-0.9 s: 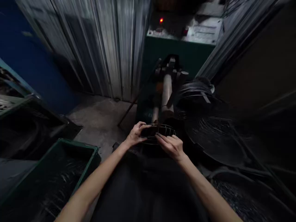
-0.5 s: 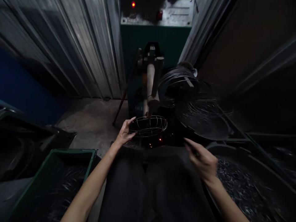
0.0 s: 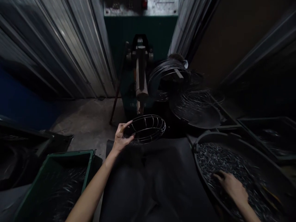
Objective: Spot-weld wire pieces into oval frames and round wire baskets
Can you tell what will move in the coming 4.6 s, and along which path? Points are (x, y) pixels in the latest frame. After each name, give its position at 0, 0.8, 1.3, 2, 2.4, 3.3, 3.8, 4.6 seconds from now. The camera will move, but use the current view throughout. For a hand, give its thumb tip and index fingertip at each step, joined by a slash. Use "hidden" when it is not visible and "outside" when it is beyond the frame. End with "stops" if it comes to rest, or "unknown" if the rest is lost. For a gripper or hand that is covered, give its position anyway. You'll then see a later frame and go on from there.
oval wire basket frame: (145, 128) (149, 131) (145, 133) (144, 123) (140, 122) (144, 133) (146, 134) (144, 130)
left hand: (134, 133)/(131, 121) (138, 135)/(141, 122) (135, 137)/(139, 123) (135, 127)/(136, 114) (131, 128)/(125, 113) (134, 138)/(131, 124) (138, 139)/(140, 125) (135, 134)/(136, 120)
right hand: (214, 171)/(215, 173) (171, 150)/(170, 145) (152, 133)/(144, 132) (148, 123)/(141, 123) (152, 127)/(144, 125) (215, 162)/(217, 159) (158, 141)/(155, 139) (147, 129)/(143, 127)

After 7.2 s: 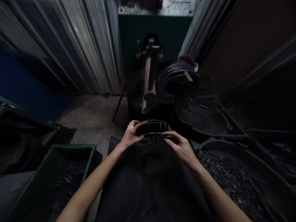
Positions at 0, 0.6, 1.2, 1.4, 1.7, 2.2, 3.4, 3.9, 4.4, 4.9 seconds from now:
oval wire basket frame: (154, 131) (152, 130) (150, 126) (150, 125) (148, 122) (148, 120) (140, 139) (146, 145) (133, 142) (144, 142)
left hand: (143, 134)/(147, 122) (141, 134)/(143, 121) (140, 130)/(141, 119) (139, 130)/(141, 117) (138, 127)/(140, 115) (135, 127)/(129, 113) (129, 150)/(122, 135) (135, 150)/(132, 136) (123, 150)/(116, 136) (136, 149)/(132, 135)
right hand: (167, 139)/(164, 136) (157, 131)/(148, 129) (154, 128)/(148, 127) (154, 127)/(146, 125) (153, 124)/(145, 123) (194, 143)/(193, 138) (183, 147)/(186, 142) (214, 178)/(221, 177) (219, 182)/(215, 182) (220, 176)/(220, 178)

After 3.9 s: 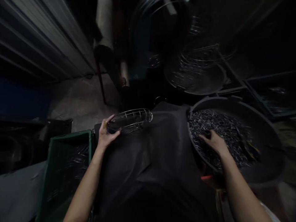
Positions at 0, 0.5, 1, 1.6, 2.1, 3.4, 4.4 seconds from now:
oval wire basket frame: (130, 121) (117, 121) (128, 118) (128, 111) (127, 105) (125, 96) (127, 106)
left hand: (119, 128)/(112, 115) (109, 131)/(96, 119) (120, 127)/(112, 114) (121, 116)/(119, 102) (119, 112)/(114, 97) (115, 104)/(105, 89) (118, 112)/(111, 98)
right hand: (201, 133)/(208, 130) (204, 136)/(201, 136) (205, 131)/(205, 132) (132, 111)/(127, 107) (132, 105)/(122, 105) (162, 105)/(159, 97) (214, 135)/(211, 134)

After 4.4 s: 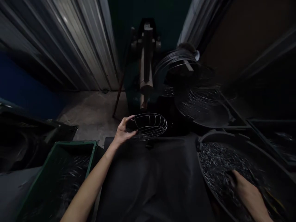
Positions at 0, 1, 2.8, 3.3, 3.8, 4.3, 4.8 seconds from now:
oval wire basket frame: (146, 126) (148, 122) (148, 124) (148, 127) (148, 128) (148, 121) (147, 118)
left hand: (137, 130)/(135, 116) (140, 126)/(140, 113) (135, 129)/(131, 116) (137, 129)/(138, 117) (139, 130)/(142, 118) (139, 123)/(139, 111) (137, 122)/(138, 110)
right hand: (229, 173)/(225, 171) (153, 123)/(145, 121) unknown

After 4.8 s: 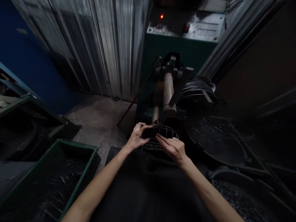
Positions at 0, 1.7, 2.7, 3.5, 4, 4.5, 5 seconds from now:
oval wire basket frame: (160, 138) hidden (160, 147) (159, 143) (160, 141) stops
right hand: (162, 140)/(155, 137) outside (166, 149)/(158, 144) (162, 144)/(160, 143) (166, 142)/(160, 139) (166, 143)/(157, 140) (165, 144)/(156, 141)

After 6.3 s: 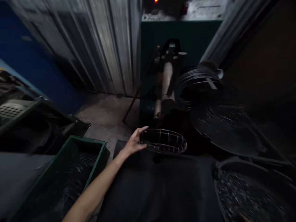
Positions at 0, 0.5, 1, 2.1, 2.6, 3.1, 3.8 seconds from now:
oval wire basket frame: (163, 141) (162, 154) (165, 153) (162, 131) (159, 128) (161, 131) (159, 137)
left hand: (145, 145)/(146, 128) (151, 155)/(154, 140) (154, 153)/(158, 141) (150, 132)/(154, 121) (149, 129)/(153, 119) (149, 134)/(148, 120) (148, 140)/(149, 129)

